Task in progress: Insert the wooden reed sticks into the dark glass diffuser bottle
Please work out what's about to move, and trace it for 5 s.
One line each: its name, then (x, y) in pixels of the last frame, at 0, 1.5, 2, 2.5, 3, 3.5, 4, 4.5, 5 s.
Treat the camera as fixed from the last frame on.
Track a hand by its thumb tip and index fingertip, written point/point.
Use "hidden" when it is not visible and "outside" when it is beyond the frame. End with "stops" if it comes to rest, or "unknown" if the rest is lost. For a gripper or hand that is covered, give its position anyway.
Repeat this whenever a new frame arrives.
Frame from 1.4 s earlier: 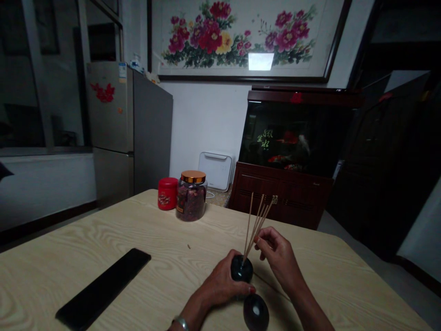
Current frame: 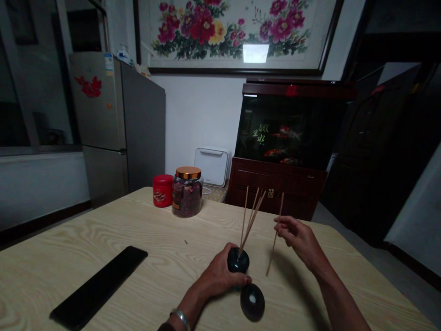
dark glass diffuser bottle: (238, 262) (237, 263) (238, 262) (240, 253) (242, 236) stops
bunch of wooden reed sticks: hidden (248, 219) (248, 219) (251, 210) (251, 200) stops
wooden reed stick: (276, 234) (254, 226) (259, 224) (262, 215) (258, 203) stops
left hand: (249, 282)/(241, 256) (248, 282)/(240, 256) (248, 283)/(241, 255) (244, 280)/(232, 236) (238, 261)/(234, 245) (239, 228)/(236, 187) (242, 245)/(234, 167) (235, 231)/(235, 182) (233, 253)/(231, 244)
right hand: (277, 226)/(275, 221) (249, 232)/(250, 234) (250, 272)/(247, 247) (238, 252)/(239, 238) (245, 240)/(250, 232) (310, 227)/(296, 188) (407, 249)/(347, 166) (355, 236)/(314, 187) (245, 241)/(251, 225)

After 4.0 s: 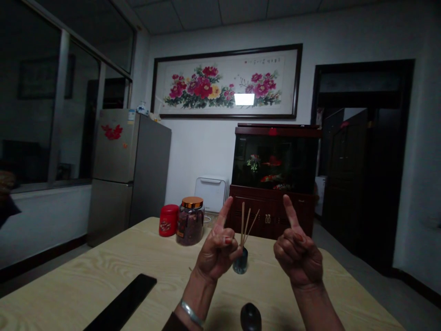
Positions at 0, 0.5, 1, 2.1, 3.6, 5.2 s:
dark glass diffuser bottle: (240, 260) (240, 260) (240, 260) (236, 279) (236, 279) (234, 276)
round dark lid: (251, 318) (251, 318) (251, 318) (251, 318) (252, 303) (235, 259)
bunch of wooden reed sticks: (245, 223) (245, 223) (245, 223) hidden (270, 285) (270, 285)
left hand: (232, 241)/(228, 201) (230, 239)/(230, 210) (233, 273)/(230, 266) (243, 291)/(235, 268) (243, 293)/(235, 269) (242, 292)/(244, 263)
right hand: (295, 235)/(286, 199) (288, 236)/(275, 211) (242, 262)/(248, 248) unknown

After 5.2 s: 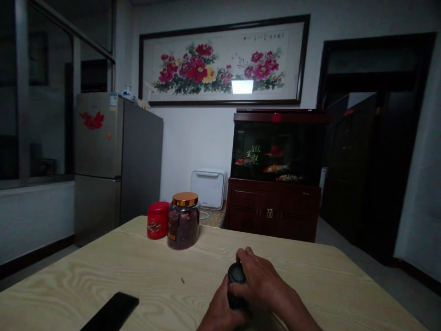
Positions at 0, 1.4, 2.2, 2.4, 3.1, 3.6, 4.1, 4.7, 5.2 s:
dark glass diffuser bottle: (236, 293) (237, 294) (236, 293) (236, 293) (237, 293) (238, 293) (238, 295) (237, 296) (241, 318)
round dark lid: (237, 274) (235, 275) (236, 276) (236, 274) (236, 276) (235, 277) (236, 278) (236, 279) (243, 288)
left hand: (249, 320)/(249, 278) (248, 303)/(246, 276) unknown
right hand: (237, 289)/(234, 262) (231, 292)/(227, 264) (241, 301)/(228, 265) (244, 296)/(231, 269) (239, 288)/(227, 262) (234, 279)/(236, 245) (234, 292)/(234, 260) (236, 288)/(236, 266) (286, 240)/(290, 276)

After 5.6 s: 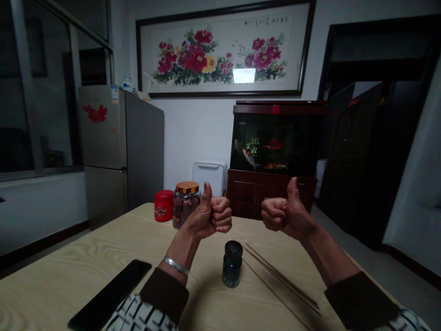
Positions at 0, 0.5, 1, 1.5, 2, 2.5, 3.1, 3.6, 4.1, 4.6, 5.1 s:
round dark lid: (234, 249) (234, 249) (230, 249) (227, 249) (228, 249) (229, 249) (237, 309) (230, 325) stops
wooden reed stick: hidden hidden hidden hidden hidden hidden (265, 292) (262, 281) (260, 261) (254, 215) (241, 226)
left hand: (208, 184)/(213, 212) (211, 202)/(213, 229) unknown
right hand: (289, 182)/(283, 216) (279, 198)/(275, 231) (223, 250)/(236, 244) (229, 260)/(224, 232) (225, 260)/(226, 236) (225, 256)/(229, 246) (235, 322)/(243, 301) (263, 281)/(263, 283) (262, 264)/(262, 267) (248, 224)/(250, 225) (244, 232)/(244, 238)

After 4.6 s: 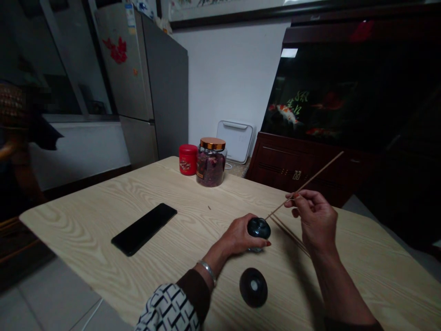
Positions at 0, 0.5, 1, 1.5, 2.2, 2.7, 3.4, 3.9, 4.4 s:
wooden reed stick: (304, 186) (279, 195) stops
wooden reed stick: hidden hidden (301, 242) (305, 231) (306, 190) (286, 194) stops
wooden reed stick: hidden hidden hidden hidden hidden (298, 245) (306, 219) (316, 188) (314, 187)
right hand: (294, 194)/(296, 196) (285, 203)/(281, 209) (300, 241)/(301, 243) (304, 228)/(307, 232) (293, 199)/(296, 201) (297, 243)/(296, 245) (306, 209)/(308, 206) (303, 197)/(310, 192) (297, 199)/(303, 195)

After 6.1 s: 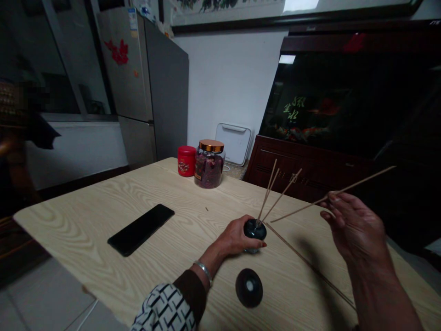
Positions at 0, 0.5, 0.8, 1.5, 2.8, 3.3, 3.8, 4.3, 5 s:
wooden reed stick: (332, 195) (295, 194) (283, 197) (283, 197) hidden hidden hidden hidden hidden
wooden reed stick: hidden hidden hidden (291, 248) (297, 197) (279, 195) hidden hidden hidden
wooden reed stick: hidden hidden hidden hidden (298, 257) (298, 257) (292, 251) (317, 208) (303, 194)
right hand: (329, 196)/(333, 195) (287, 201)/(289, 201) (274, 213)/(273, 215) (292, 246)/(291, 248) (291, 200)/(292, 199) (281, 228)/(282, 230) (295, 247)/(294, 248) (320, 202)/(321, 197) (295, 199)/(300, 198)

